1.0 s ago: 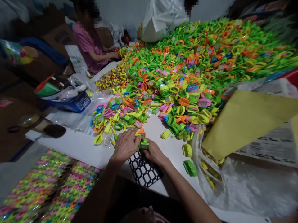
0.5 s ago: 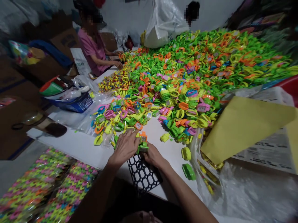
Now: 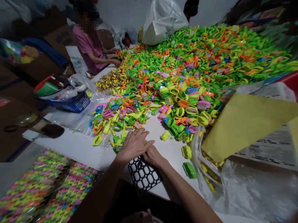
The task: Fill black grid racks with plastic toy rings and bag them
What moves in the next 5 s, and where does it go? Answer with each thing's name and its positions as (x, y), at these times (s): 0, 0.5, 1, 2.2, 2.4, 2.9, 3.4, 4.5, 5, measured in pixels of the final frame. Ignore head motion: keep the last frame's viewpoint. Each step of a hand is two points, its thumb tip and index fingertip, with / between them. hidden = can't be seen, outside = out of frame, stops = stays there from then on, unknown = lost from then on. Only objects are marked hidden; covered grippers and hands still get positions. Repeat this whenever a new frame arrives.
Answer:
black grid rack: (143, 172) (142, 166) (142, 167) (139, 170) (138, 171) (142, 171) (142, 171) (142, 171) (140, 179)
orange toy ring: hidden (149, 130) (154, 142) (146, 143) (144, 144) (145, 154) stops
yellow toy ring: hidden hidden hidden hidden hidden hidden (110, 123) (118, 166) (128, 168)
green toy ring: hidden hidden hidden hidden hidden (153, 135) (169, 165) (154, 173) (139, 168)
left hand: (150, 140)/(148, 133) (143, 128)/(143, 125) (147, 138)/(147, 131) (150, 147)/(148, 133) (148, 146)/(148, 138) (124, 124)/(125, 121) (112, 134)/(112, 133) (128, 167)/(126, 165) (129, 170)/(130, 170)
right hand: (140, 150)/(136, 147) (143, 133)/(142, 132) (152, 145)/(152, 148) (142, 149)/(138, 147) (142, 148)/(139, 147) (153, 132)/(149, 132) (174, 159)/(166, 161) (140, 172)/(141, 169) (137, 169)/(134, 169)

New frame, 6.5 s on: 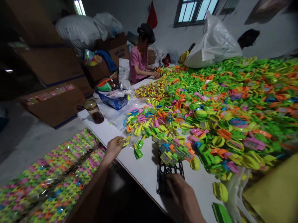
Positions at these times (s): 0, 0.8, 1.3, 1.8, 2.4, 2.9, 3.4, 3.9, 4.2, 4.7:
black grid rack: (169, 172) (171, 174) (168, 172) (178, 174) (176, 174) (169, 171) (170, 181) (172, 177) (172, 173) (171, 172)
yellow toy ring: (124, 142) (191, 170) (178, 158) (184, 156) hidden hidden hidden hidden hidden hidden
orange toy ring: hidden (135, 123) (140, 120) (166, 155) (195, 165) (182, 153) hidden hidden hidden hidden
blue toy ring: hidden hidden hidden hidden hidden hidden hidden (184, 119) (188, 167) (193, 171)
left hand: (126, 140)/(124, 139) (137, 126)/(135, 119) (142, 117)/(139, 114) (168, 154)/(164, 148) (188, 165)/(195, 156) (190, 158)/(193, 151) (184, 163)/(186, 154) (185, 161)/(186, 152) (181, 156)/(182, 147) (187, 162)/(183, 148)
right hand: (168, 180)/(163, 176) (180, 167)/(178, 169) (175, 162)/(171, 160) (197, 178)/(197, 170) (189, 168)/(185, 167) (178, 160)/(174, 156) (195, 146)/(192, 143) (181, 125)/(180, 125) (186, 177)/(186, 170) (191, 167)/(188, 166)

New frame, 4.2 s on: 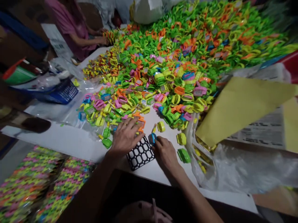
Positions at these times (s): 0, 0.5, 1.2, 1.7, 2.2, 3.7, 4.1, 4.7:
black grid rack: (139, 152) (139, 151) (138, 152) (138, 165) (139, 154) hidden (138, 150) (136, 150)
blue toy ring: (153, 139) (156, 142) (147, 130) (153, 141) hidden (149, 129) stops
green toy ring: (107, 143) (107, 143) (107, 143) (107, 143) (107, 143) (158, 97) (158, 154) (144, 143)
green toy ring: (106, 133) (106, 133) (106, 133) (106, 133) (106, 133) hidden (113, 147) (124, 145)
left hand: (142, 133)/(142, 124) (149, 135)/(145, 123) (148, 137)/(146, 123) (156, 150)/(156, 139) (154, 136)/(154, 127) unknown
right hand: (155, 146)/(154, 140) (156, 136)/(154, 137) (143, 136)/(143, 133) (148, 148)/(148, 147) (146, 137)/(147, 137) (150, 114)/(148, 115) (148, 159)/(151, 153) (139, 149)/(137, 148)

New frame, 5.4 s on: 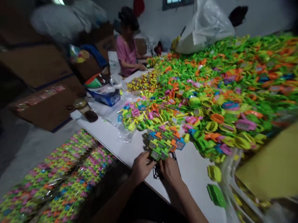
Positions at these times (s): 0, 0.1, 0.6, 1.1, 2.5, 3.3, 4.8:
black grid rack: (161, 165) (159, 164) (163, 165) (163, 163) (164, 161) (164, 162) (167, 159)
pink toy ring: hidden hidden hidden (133, 109) (174, 156) (171, 149) (166, 151)
right hand: (160, 157)/(157, 156) (160, 158)/(157, 156) (159, 158)/(156, 158) (177, 165)/(173, 162) (170, 159)/(167, 153) (172, 155)/(168, 153) (203, 147)/(198, 143)

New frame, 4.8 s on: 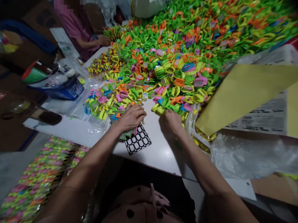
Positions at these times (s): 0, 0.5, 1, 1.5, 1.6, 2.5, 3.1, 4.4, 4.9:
black grid rack: (137, 138) (135, 141) (132, 139) (135, 140) (134, 138) (126, 150) (127, 142) (138, 136) (134, 146)
yellow toy ring: (161, 111) (155, 129) (139, 123) hidden hidden hidden hidden hidden hidden
yellow toy ring: hidden hidden hidden (140, 114) (146, 115) (140, 121) (136, 125) hidden hidden
left hand: (145, 116)/(146, 117) (141, 127)/(142, 122) (140, 130)/(141, 120) (140, 129)/(141, 114) (142, 130)/(143, 113) (142, 132)/(145, 123) (138, 129)/(141, 123) (134, 126)/(134, 118) unknown
right hand: (169, 116)/(166, 115) (142, 134)/(145, 135) (138, 132)/(136, 130) (143, 117)/(144, 116) (144, 119)/(145, 119) unknown

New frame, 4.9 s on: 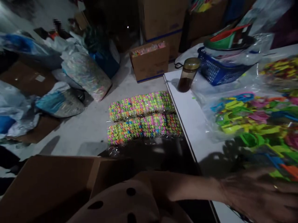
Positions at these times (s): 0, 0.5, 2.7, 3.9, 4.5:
black grid rack: (281, 214) (252, 207) (274, 191) (297, 192) (258, 184)
yellow toy ring: hidden hidden hidden outside (283, 193)

